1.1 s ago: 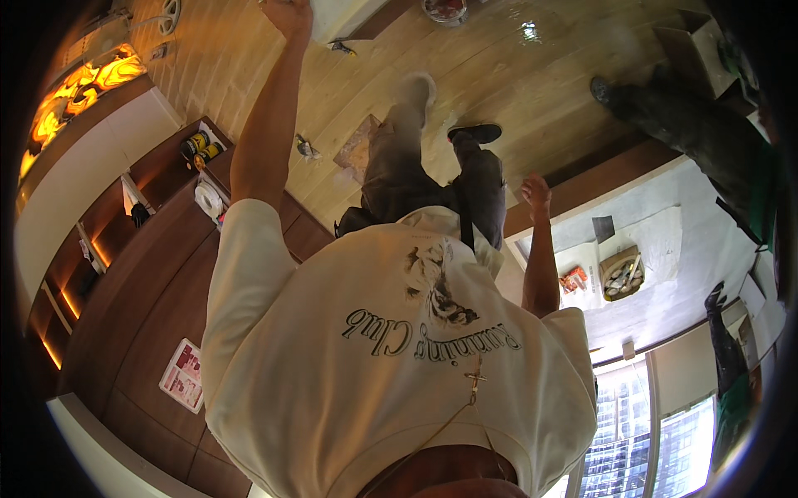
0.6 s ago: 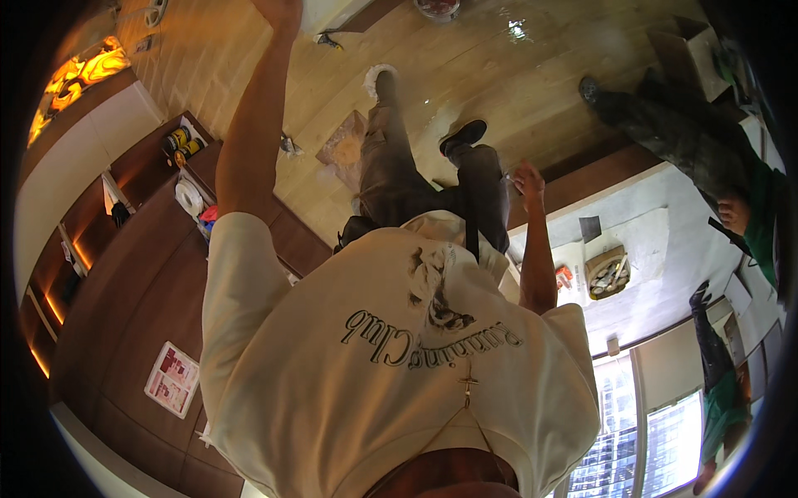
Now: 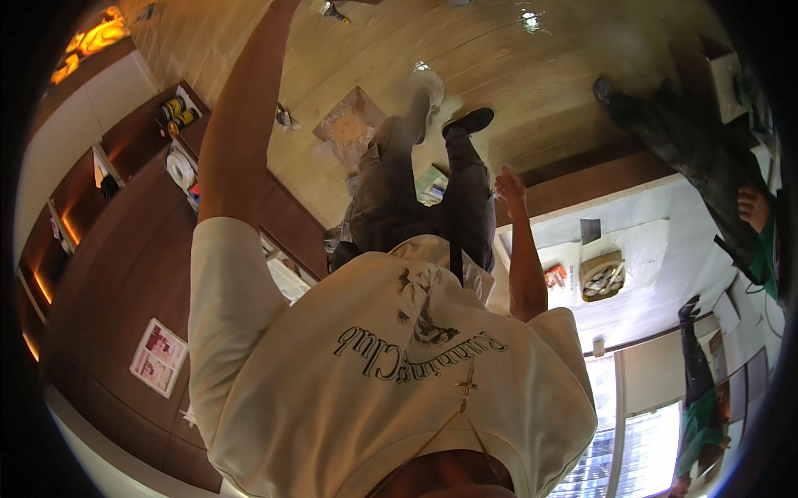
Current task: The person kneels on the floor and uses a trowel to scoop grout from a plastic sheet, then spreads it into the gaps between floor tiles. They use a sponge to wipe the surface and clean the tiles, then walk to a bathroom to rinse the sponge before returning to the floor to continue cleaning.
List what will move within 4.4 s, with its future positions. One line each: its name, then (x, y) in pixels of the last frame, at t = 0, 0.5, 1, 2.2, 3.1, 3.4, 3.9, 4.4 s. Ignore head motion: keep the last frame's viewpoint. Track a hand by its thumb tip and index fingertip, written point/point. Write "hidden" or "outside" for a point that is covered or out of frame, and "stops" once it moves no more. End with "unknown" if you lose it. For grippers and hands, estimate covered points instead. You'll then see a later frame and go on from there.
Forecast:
round white paper plate: (425, 88) (425, 88) (425, 88) (429, 86) (434, 91) (427, 84) (446, 52) (442, 55)
right hand: (501, 172)/(500, 167) (500, 141)/(499, 135) (463, 122)/(462, 118) (431, 92)/(435, 90) (445, 94)/(452, 94) (432, 81)/(438, 76) (447, 55)/(455, 49) (452, 56)/(460, 49)

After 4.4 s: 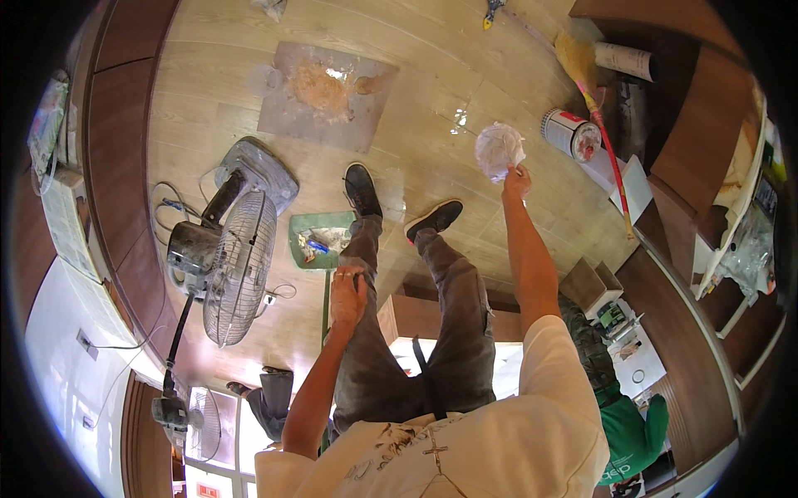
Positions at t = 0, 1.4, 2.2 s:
round white paper plate: (499, 151) (524, 137) (537, 173)
left hand: (361, 279)/(360, 271) (410, 267)/(406, 258) (364, 287)/(355, 277)
right hand: (508, 164)/(515, 165) (537, 152)/(539, 146) (543, 177)/(548, 168)

